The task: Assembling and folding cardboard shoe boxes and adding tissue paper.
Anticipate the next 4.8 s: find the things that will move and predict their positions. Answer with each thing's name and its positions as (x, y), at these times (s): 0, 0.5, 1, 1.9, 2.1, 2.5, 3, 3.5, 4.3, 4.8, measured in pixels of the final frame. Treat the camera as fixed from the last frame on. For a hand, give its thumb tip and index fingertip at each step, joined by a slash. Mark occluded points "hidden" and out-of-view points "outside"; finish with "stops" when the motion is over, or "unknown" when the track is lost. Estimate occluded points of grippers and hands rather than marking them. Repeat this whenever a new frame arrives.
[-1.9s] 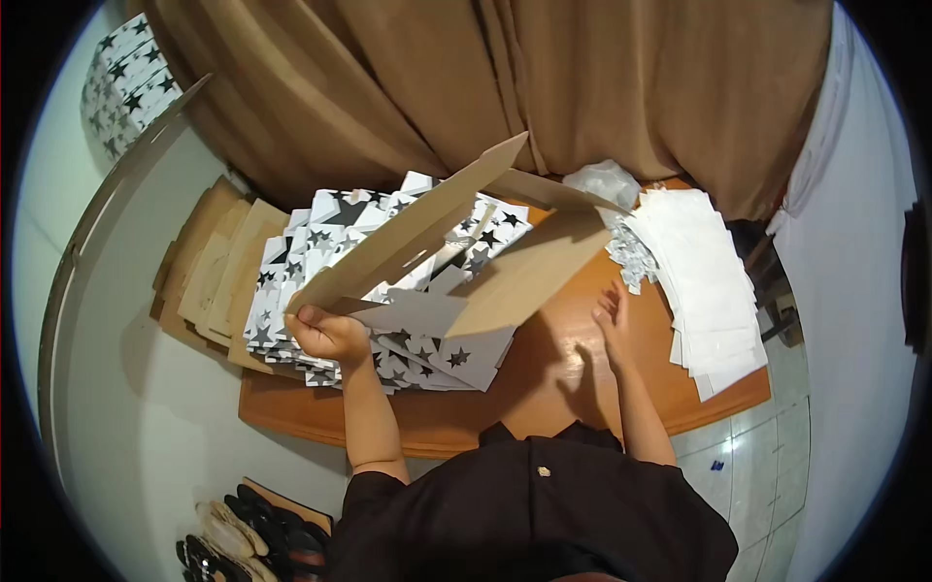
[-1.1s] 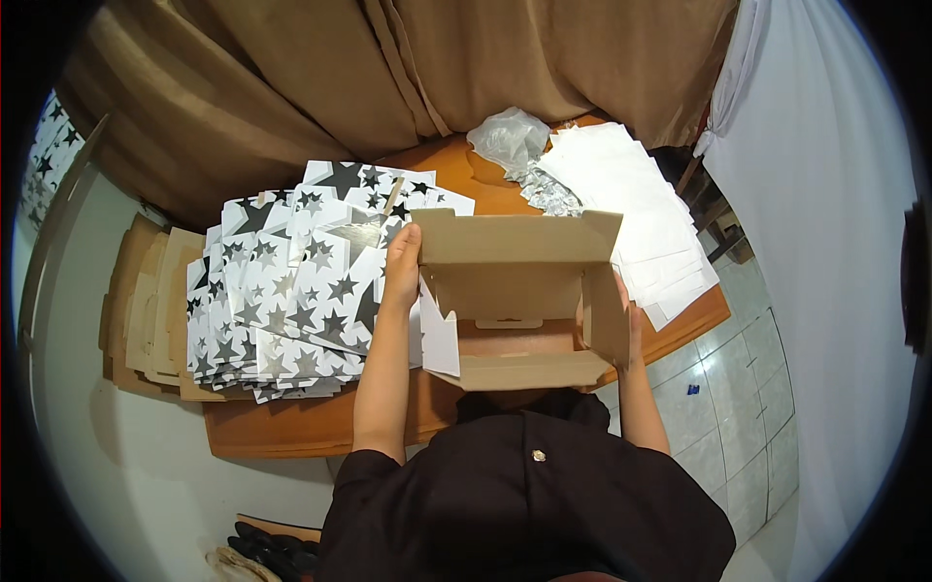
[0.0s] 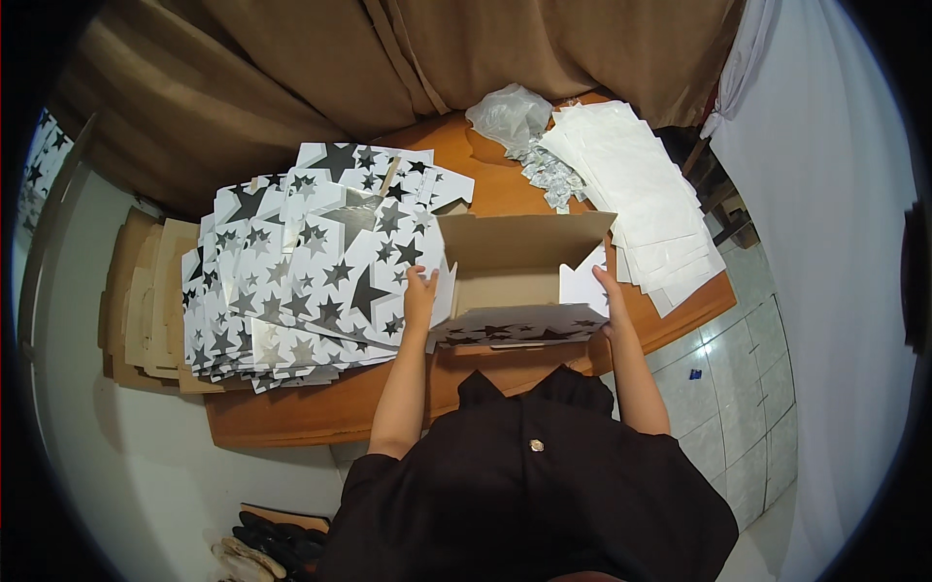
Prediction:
star-patterned shoe box: (521, 282) (517, 293) (525, 296) (533, 292) (531, 292) (525, 300) stops
left hand: (434, 274)/(423, 272) (418, 306)/(409, 275) (406, 314)/(405, 290) (499, 262)/(482, 211) (490, 283)/(469, 229) (484, 327)/(481, 291) (442, 296)/(431, 263) (455, 305)/(428, 270) (476, 320)/(441, 283) (438, 308)/(430, 295)
right hand: (596, 270)/(584, 271) (560, 311)/(602, 249) (622, 306)/(624, 281) (617, 319)/(624, 278) (616, 317)/(622, 274) (603, 317)/(606, 285) (589, 314)/(592, 314) (574, 355)/(585, 300) (579, 317)/(605, 276) (572, 317)/(589, 281)

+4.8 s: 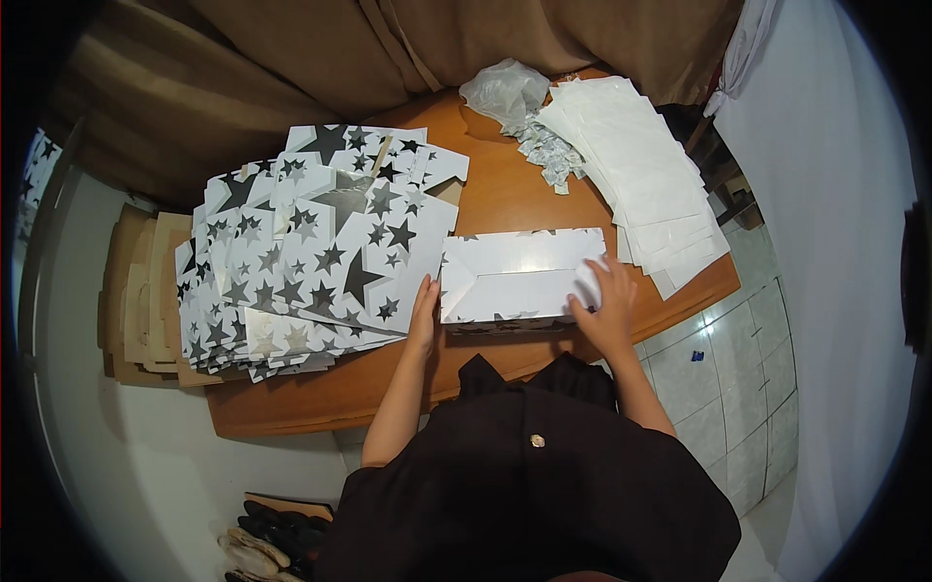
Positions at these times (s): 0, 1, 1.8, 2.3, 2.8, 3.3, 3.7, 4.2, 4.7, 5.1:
star-patterned shoe box: (523, 279) (521, 278) (514, 297) (512, 289) (509, 279) (506, 255) (511, 253) stops
white tissue paper sheet: (626, 153) (626, 153) (626, 153) (626, 153) (626, 153) (626, 153) (627, 151) (649, 169) (565, 157) (513, 197)
left hand: (437, 287)/(429, 274) (455, 279)/(405, 238) (458, 365)/(452, 348) (458, 351)/(453, 345) (462, 348)/(457, 344) (476, 324)/(465, 312) (528, 287)/(515, 272) (650, 215)/(645, 191) (489, 169)/(481, 179) (424, 186)/(424, 194)
right hand: (574, 299)/(592, 262) (597, 299)/(623, 273) (598, 309)/(597, 290) (596, 307)/(593, 293) (596, 303)/(595, 292) (606, 242)/(607, 225) (634, 224)/(633, 209) (688, 218)/(682, 201) (679, 219)/(681, 164) (611, 227)/(607, 233)

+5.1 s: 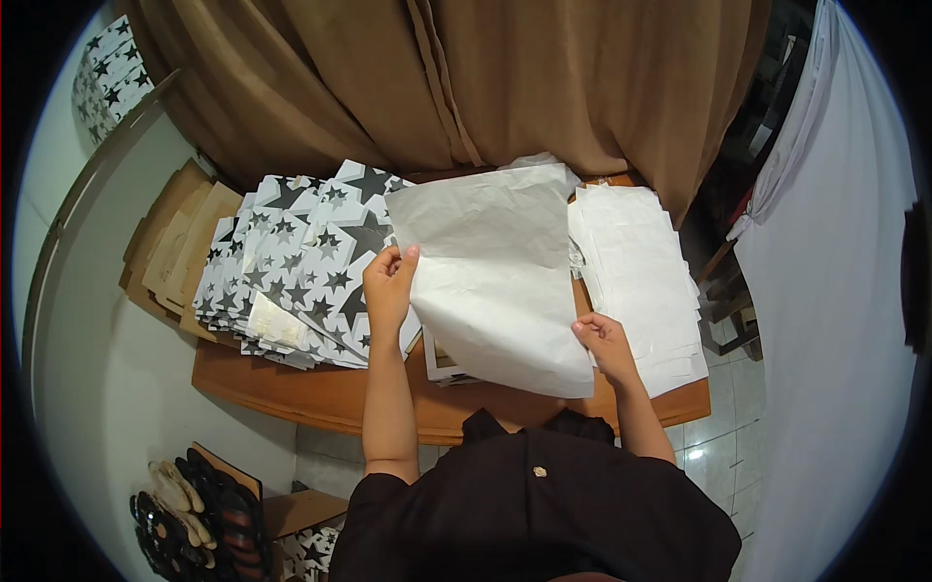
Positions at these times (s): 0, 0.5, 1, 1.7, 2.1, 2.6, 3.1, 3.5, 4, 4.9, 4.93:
white tissue paper sheet: (492, 279) (497, 313) (500, 318) (505, 331) (507, 331) (507, 325) (510, 325) (512, 322) (513, 331) (504, 322) (503, 323)
left hand: (415, 250)/(417, 256) (432, 272)/(417, 258) (512, 360)/(525, 340) (505, 355)/(516, 338) (503, 351)/(507, 346) (481, 368)/(481, 366) (489, 338)/(488, 337) (488, 321)/(491, 297) (477, 334)/(481, 328) (491, 362)/(487, 352) (489, 364)/(485, 356)
right hand: (573, 327)/(570, 332) (557, 339)/(560, 340) (566, 340)/(572, 342) (554, 358)/(560, 340) (555, 355)/(559, 347) (587, 288)/(587, 285) (559, 287)/(562, 276) (569, 285)/(571, 269) (586, 259)/(584, 254) (536, 311)/(537, 281) (536, 308)/(539, 278)

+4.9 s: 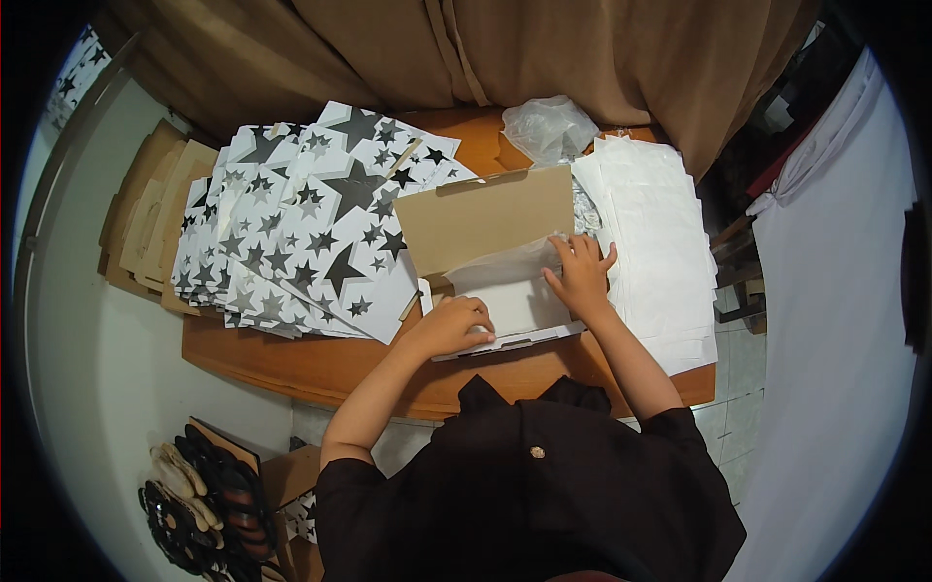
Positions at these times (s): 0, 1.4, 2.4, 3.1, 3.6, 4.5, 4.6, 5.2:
left hand: (492, 339)/(487, 328) (487, 330)/(494, 318) (514, 353)/(517, 338) (499, 355)/(499, 349) (477, 343)/(471, 333) (506, 347)/(507, 337) (505, 348)/(506, 339) (501, 335)/(502, 325)
right hand: (547, 276)/(552, 243) (562, 301)/(553, 298) (554, 178)/(575, 150) (546, 338)/(566, 309) (553, 338)/(560, 317) (526, 347)/(523, 336) (527, 348)/(524, 338) (528, 331)/(531, 326)

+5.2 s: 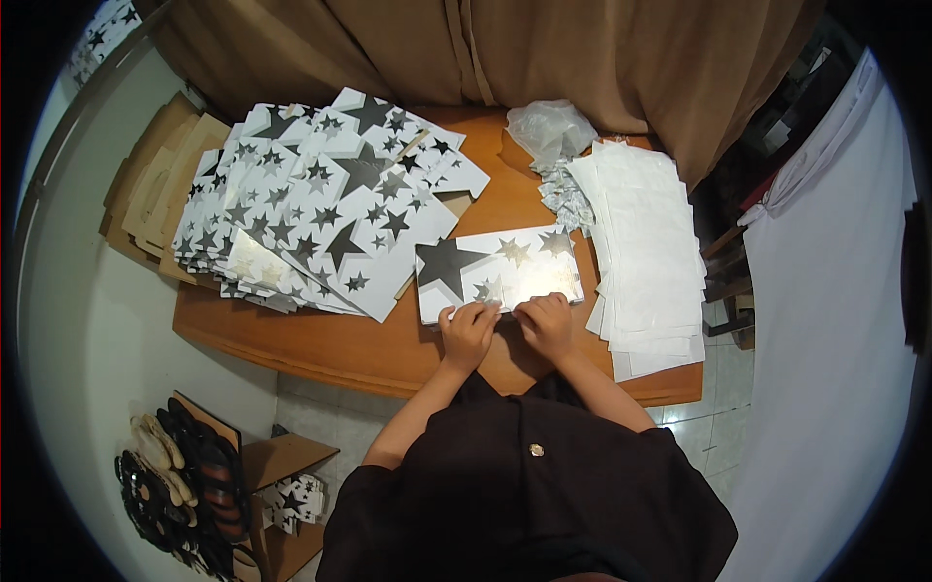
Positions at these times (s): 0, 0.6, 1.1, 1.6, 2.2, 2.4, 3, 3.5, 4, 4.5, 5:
star-patterned shoe box: (498, 274) (508, 293) (517, 310) (496, 338) (174, 259) (92, 198) hidden hidden hidden hidden hidden
left hand: (494, 319)/(495, 308) (490, 334)/(496, 330) (483, 363)/(458, 333) (496, 437)/(468, 396) (238, 449)/(168, 389) (147, 375)/(70, 335) unknown
right hand: (520, 316)/(524, 310) (578, 268)/(590, 243) (569, 344)/(572, 326) (554, 402)/(566, 358) (285, 376)/(285, 355) (176, 313)/(152, 265) unknown

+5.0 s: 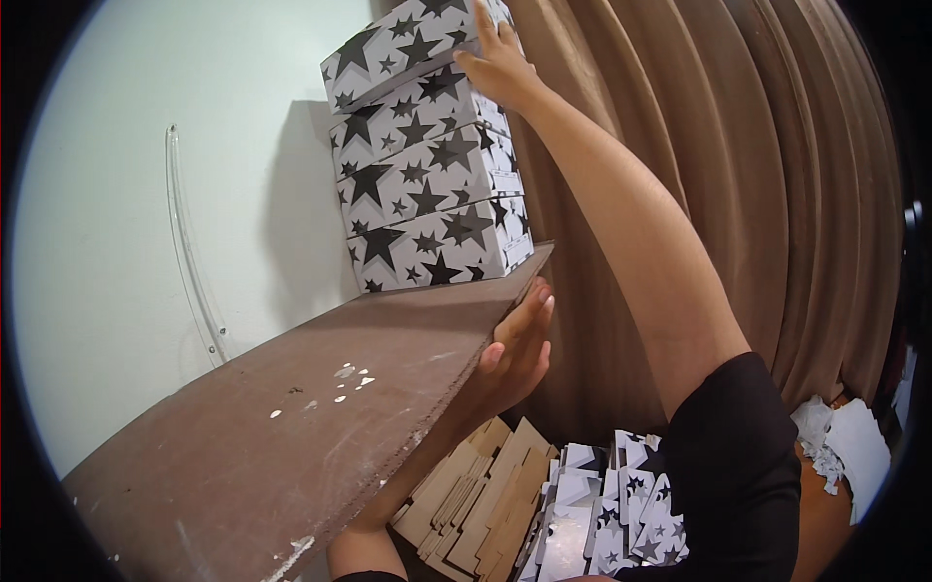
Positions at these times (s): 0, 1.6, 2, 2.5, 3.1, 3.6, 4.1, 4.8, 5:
star-patterned shoe box: (415, 51) (417, 72) stops
star-patterned shoe box: (650, 517) (650, 517) (650, 517) (650, 517) (696, 525) (761, 510) (805, 505) (784, 533) (765, 548)
left hand: (537, 347)/(536, 301) (552, 391)/(571, 358) (628, 539)/(638, 504) (666, 581)/(673, 546) outside/(732, 553) (808, 520)/(814, 509) (786, 510)/(782, 519) (768, 524)/(771, 516) (755, 536)/(753, 529)
right hand: (459, 54)/(486, 8) (575, 227)/(566, 178) (673, 516)/(693, 484) outside/(719, 572) (746, 581)/(752, 557) unknown

